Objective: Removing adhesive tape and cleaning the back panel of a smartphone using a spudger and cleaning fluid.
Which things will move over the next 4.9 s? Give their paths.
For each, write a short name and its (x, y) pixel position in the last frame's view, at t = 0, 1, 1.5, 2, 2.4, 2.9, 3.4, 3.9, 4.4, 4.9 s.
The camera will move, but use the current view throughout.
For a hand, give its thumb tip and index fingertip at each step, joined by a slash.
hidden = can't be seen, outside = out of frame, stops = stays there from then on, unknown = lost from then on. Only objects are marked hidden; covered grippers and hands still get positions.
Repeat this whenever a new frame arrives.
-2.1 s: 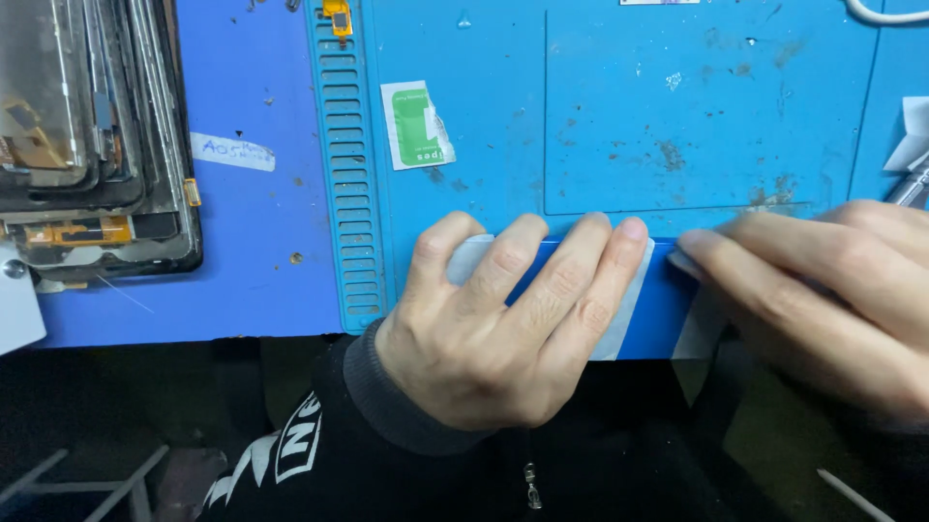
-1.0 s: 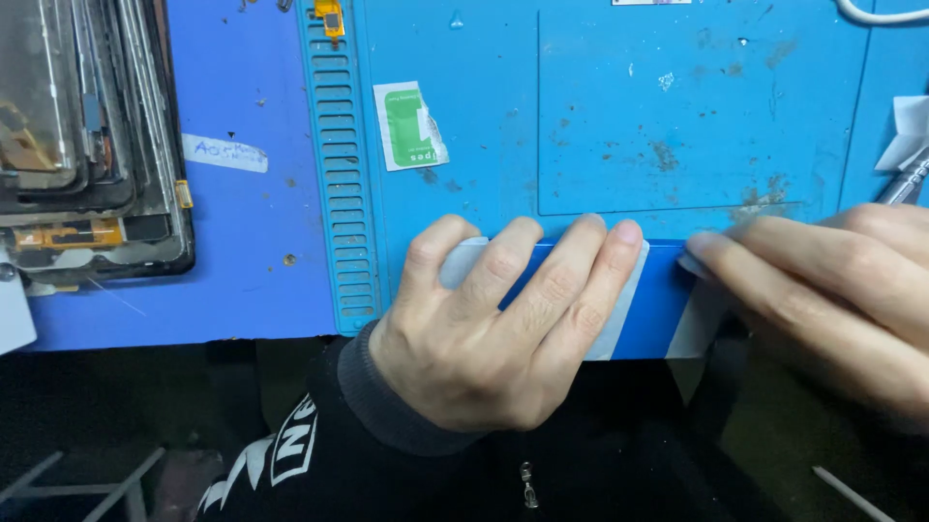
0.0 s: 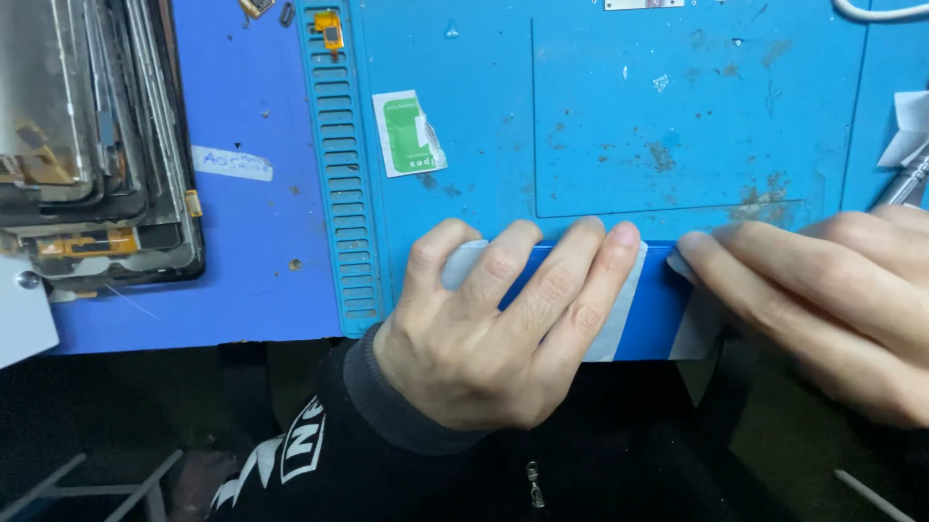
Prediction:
blue smartphone with tape strips: (585, 299) (587, 299) (621, 297) (631, 302) (617, 307) (603, 307) (605, 309) (597, 308) (600, 314) (733, 242)
thin translucent blue plastic pry sheet: (685, 264) (650, 264) (777, 208) outside stops
left hand: (596, 298)/(619, 223) (591, 282)/(624, 222) (622, 311)/(648, 264) (622, 318)/(653, 277) (614, 327)/(651, 273) (605, 312)/(626, 265) (609, 305)/(618, 273) (610, 309)/(626, 275) (610, 313)/(625, 285) outside/(516, 143)

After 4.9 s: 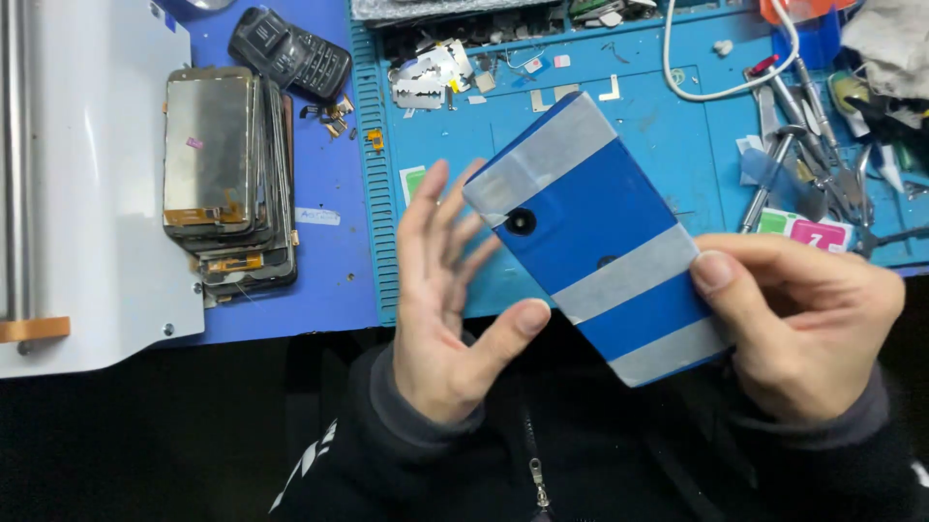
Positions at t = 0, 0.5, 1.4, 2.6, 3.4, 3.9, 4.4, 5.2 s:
blue smartphone with tape strips: (602, 239) (564, 278) (568, 305) (559, 287) (547, 276) (553, 284) (536, 266) (549, 280)
left hand: (545, 320)/(446, 171) (578, 270)/(575, 224) (595, 271)/(556, 213) (579, 235)/(547, 172) (552, 211)/(515, 151) (564, 225)/(543, 170) (534, 202)/(518, 161) (555, 223)/(538, 173)
right hand: (690, 262)/(683, 250) (648, 319)/(665, 298) (609, 225)/(612, 272) (605, 211)/(608, 254) (591, 210)/(589, 240) (575, 183)/(583, 232) (581, 247)/(580, 236) (581, 218)/(588, 239)

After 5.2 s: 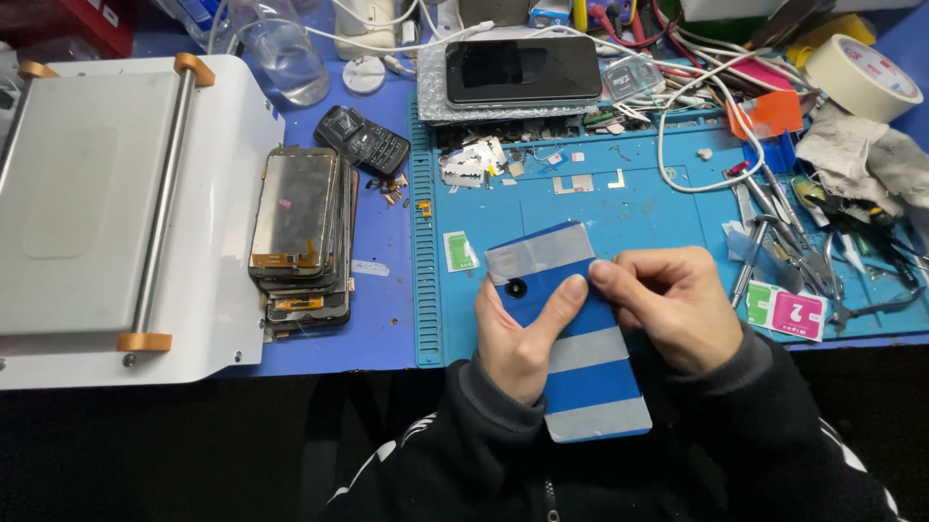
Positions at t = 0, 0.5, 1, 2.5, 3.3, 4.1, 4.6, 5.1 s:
blue smartphone with tape strips: (570, 334) (559, 328) (569, 332) (573, 350) (558, 322) (601, 336) (594, 327) (578, 329)
thin translucent blue plastic pry sheet: (756, 252) (756, 252) (756, 252) (756, 252) (756, 252) (756, 252) (762, 272) (682, 288)
left hand: (576, 282)/(560, 244) (553, 271)/(536, 238) (574, 285)/(555, 246) (533, 283)/(549, 266) (496, 300)/(488, 272) (605, 377)/(588, 314) (589, 353)/(571, 309) (562, 353)/(556, 328)
right hand: (595, 284)/(602, 302) (599, 317)/(598, 306) (629, 245)/(616, 294) (587, 321)/(624, 345) (626, 364)/(621, 340) (728, 306)/(718, 288) (768, 289)/(769, 260) unknown

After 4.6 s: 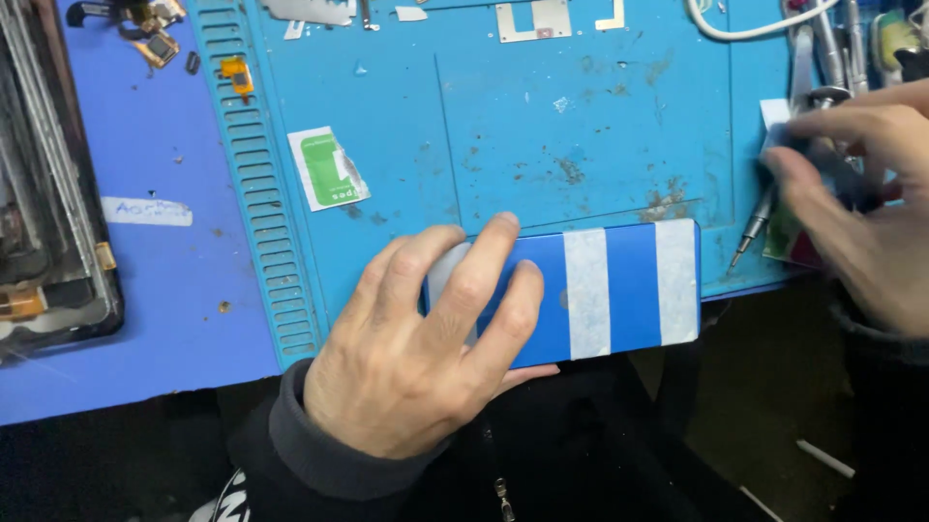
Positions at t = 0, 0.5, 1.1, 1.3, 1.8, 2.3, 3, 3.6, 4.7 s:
blue smartphone with tape strips: (563, 296) (537, 307) (518, 307) (519, 306) (521, 306) (520, 304) (519, 306) (509, 310) (512, 312)
thin translucent blue plastic pry sheet: (816, 160) (705, 197) (546, 251) (537, 252) (536, 255) (549, 245) (541, 247) (506, 256) (499, 261)
left hand: (551, 339)/(524, 262) (503, 341)/(495, 306) (511, 359)/(519, 315) (509, 343)/(513, 308) (512, 346)/(513, 309) (511, 342)/(514, 307) (511, 340)/(511, 315) (492, 330)/(504, 311) (491, 335)/(493, 339)

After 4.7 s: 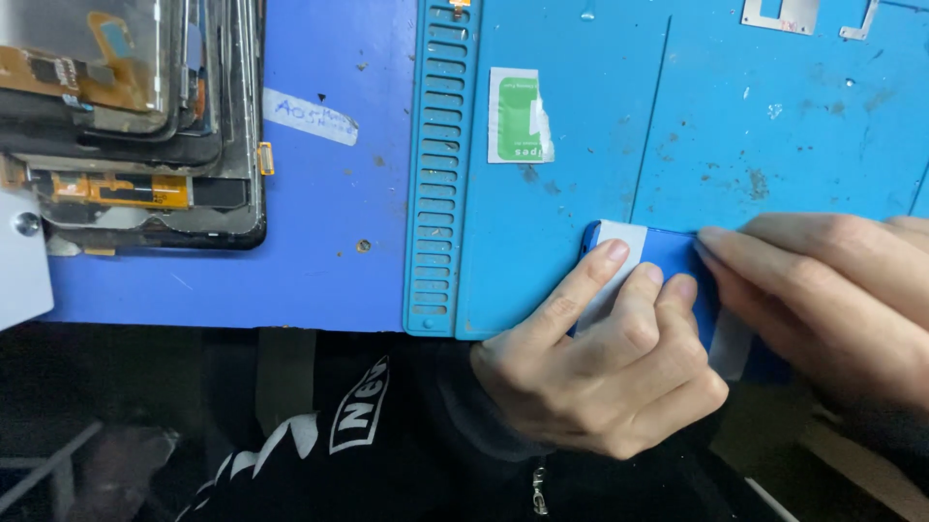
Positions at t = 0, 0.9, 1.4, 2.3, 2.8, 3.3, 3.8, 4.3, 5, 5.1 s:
thin translucent blue plastic pry sheet: (700, 245) (668, 236) (662, 237) (647, 237) (672, 241) (666, 240) (644, 238) (707, 247) (721, 249) (673, 245)
left hand: (668, 324)/(657, 328) (652, 321)/(644, 345) (651, 323)/(642, 343) (653, 325)/(647, 343) (642, 323)/(637, 345) (647, 326)/(639, 346) (658, 327)/(648, 344) (654, 319)/(643, 342) (658, 322)/(655, 335) (659, 325)/(658, 334)
right hand: (723, 263)/(711, 236) (703, 250)/(693, 226) (693, 243)/(688, 218) (679, 243)/(675, 214) (686, 249)/(681, 219) (689, 245)/(686, 221) (690, 248)/(680, 219) (721, 257)/(713, 232) (730, 254)/(726, 230) (718, 251)/(712, 225)

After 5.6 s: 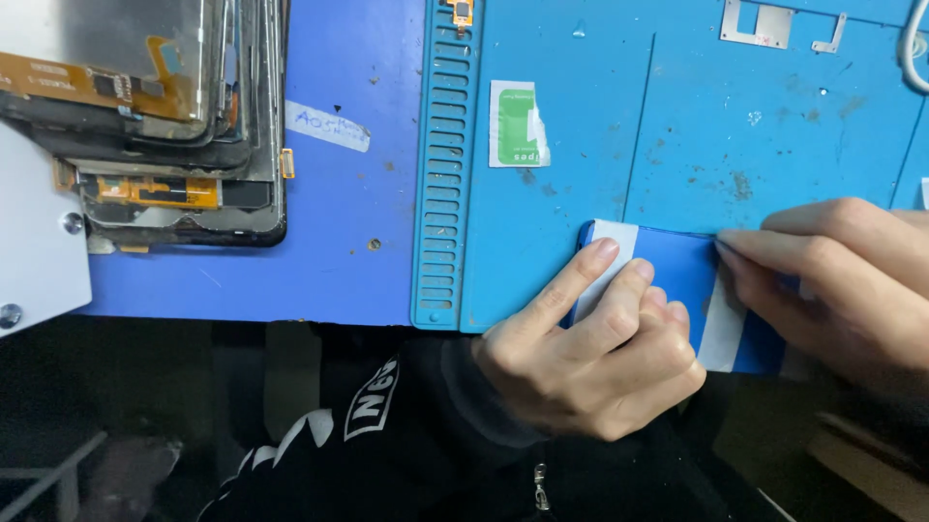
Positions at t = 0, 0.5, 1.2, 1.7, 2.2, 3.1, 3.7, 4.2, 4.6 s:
blue smartphone with tape strips: (691, 300) (688, 298) (687, 298) (689, 296) (681, 300) (682, 301) (681, 302) (703, 307) (765, 335)
thin translucent blue plastic pry sheet: (718, 245) (637, 231) (659, 236) (670, 238) (622, 238) (651, 241) (640, 241) hidden hidden
left hand: (640, 311)/(647, 322) (660, 326)/(652, 325) (656, 321)/(640, 325) (648, 321)/(641, 325) (655, 328)/(648, 325) (650, 323)/(647, 325) (652, 323)/(654, 322) (658, 327)/(661, 327) (742, 416)/(702, 260)
right hand: (723, 251)/(719, 228) (674, 240)/(673, 218) (675, 244)/(676, 219) (679, 246)/(678, 219) (663, 247)/(659, 218) (692, 248)/(690, 230) (687, 247)/(685, 225) unknown

